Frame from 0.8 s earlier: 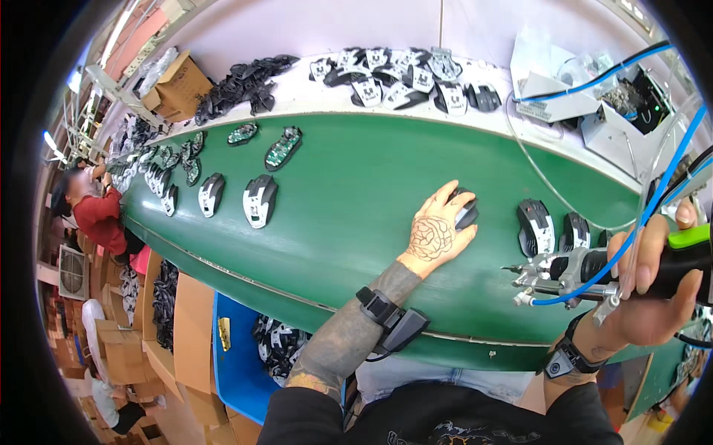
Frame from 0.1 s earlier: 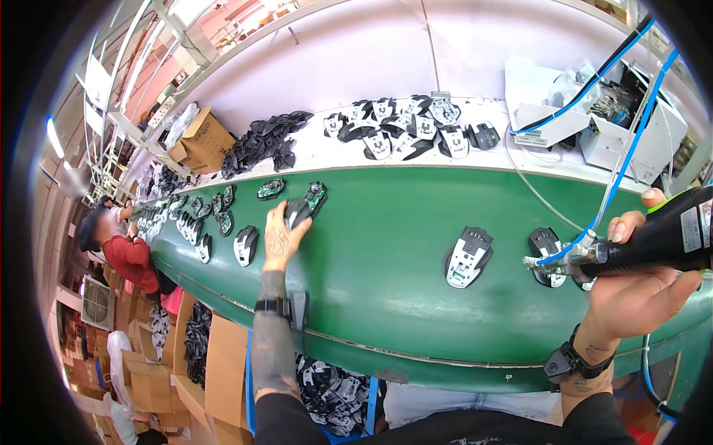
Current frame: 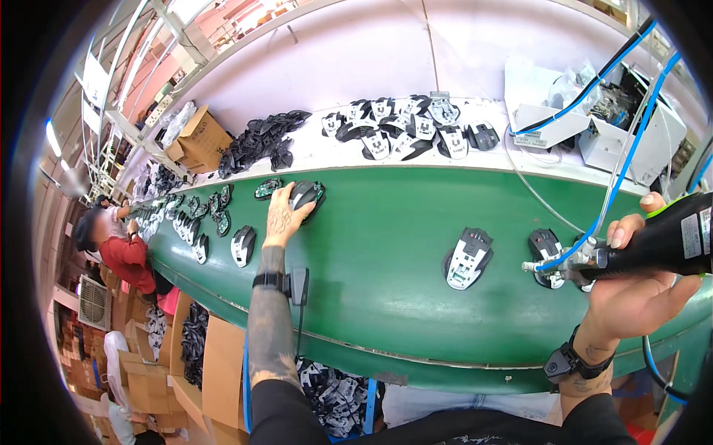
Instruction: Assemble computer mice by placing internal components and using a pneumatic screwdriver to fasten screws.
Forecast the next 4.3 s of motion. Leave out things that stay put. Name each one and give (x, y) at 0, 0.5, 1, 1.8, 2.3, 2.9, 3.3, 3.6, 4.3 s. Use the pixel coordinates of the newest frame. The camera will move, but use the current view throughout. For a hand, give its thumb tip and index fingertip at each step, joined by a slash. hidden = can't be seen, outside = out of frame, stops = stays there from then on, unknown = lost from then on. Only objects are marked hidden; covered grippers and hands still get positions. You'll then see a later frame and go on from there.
black and green pneumatic screwdriver: (646, 245) (650, 242) (660, 238) (626, 279) (640, 285) (626, 274) (628, 283) (603, 305) (604, 314)
black and white mouse top shell: (302, 197) (314, 196) (462, 265) hidden hidden hidden hidden hidden hidden
black mouse base with circuit board: (315, 198) (314, 200) (460, 251) (489, 284) (481, 271) (477, 268) (474, 266) (465, 263) (457, 261)
left hand: (311, 207)/(292, 184) (326, 205)/(309, 184) (450, 222)/(450, 205) (480, 269)/(493, 240) (465, 252)/(473, 228) unknown
right hand: (697, 289)/(676, 192) (688, 275)/(663, 185) (676, 249)/(659, 176) (705, 322)/(697, 254) unknown

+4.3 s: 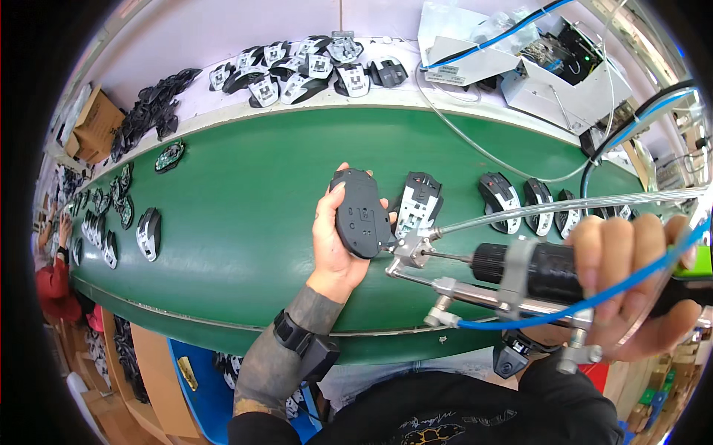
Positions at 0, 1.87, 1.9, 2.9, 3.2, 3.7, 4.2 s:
black and green pneumatic screwdriver: (574, 275) (641, 230) (639, 228) (638, 241) (637, 234) (648, 235) (663, 269)
black and white mouse top shell: (148, 234) (156, 214) (158, 207) (205, 160) (251, 172) (373, 184) (370, 216)
black mouse base with circuit board: (169, 157) (169, 157) (169, 157) (201, 166) (249, 179) (375, 191) (375, 217)
left hand: (339, 187)/(352, 165) (174, 213)/(146, 204) (174, 209)/(146, 197) (224, 167)/(196, 148) (268, 179)/(246, 152) (388, 198)/(371, 159) (354, 182)/(376, 169)
right hand: (691, 331)/(691, 237) (650, 204)/(662, 149) (649, 204)/(659, 147) (638, 227)/(644, 157) (618, 223)/(633, 152) (622, 226)/(640, 160) (691, 308)/(687, 207)

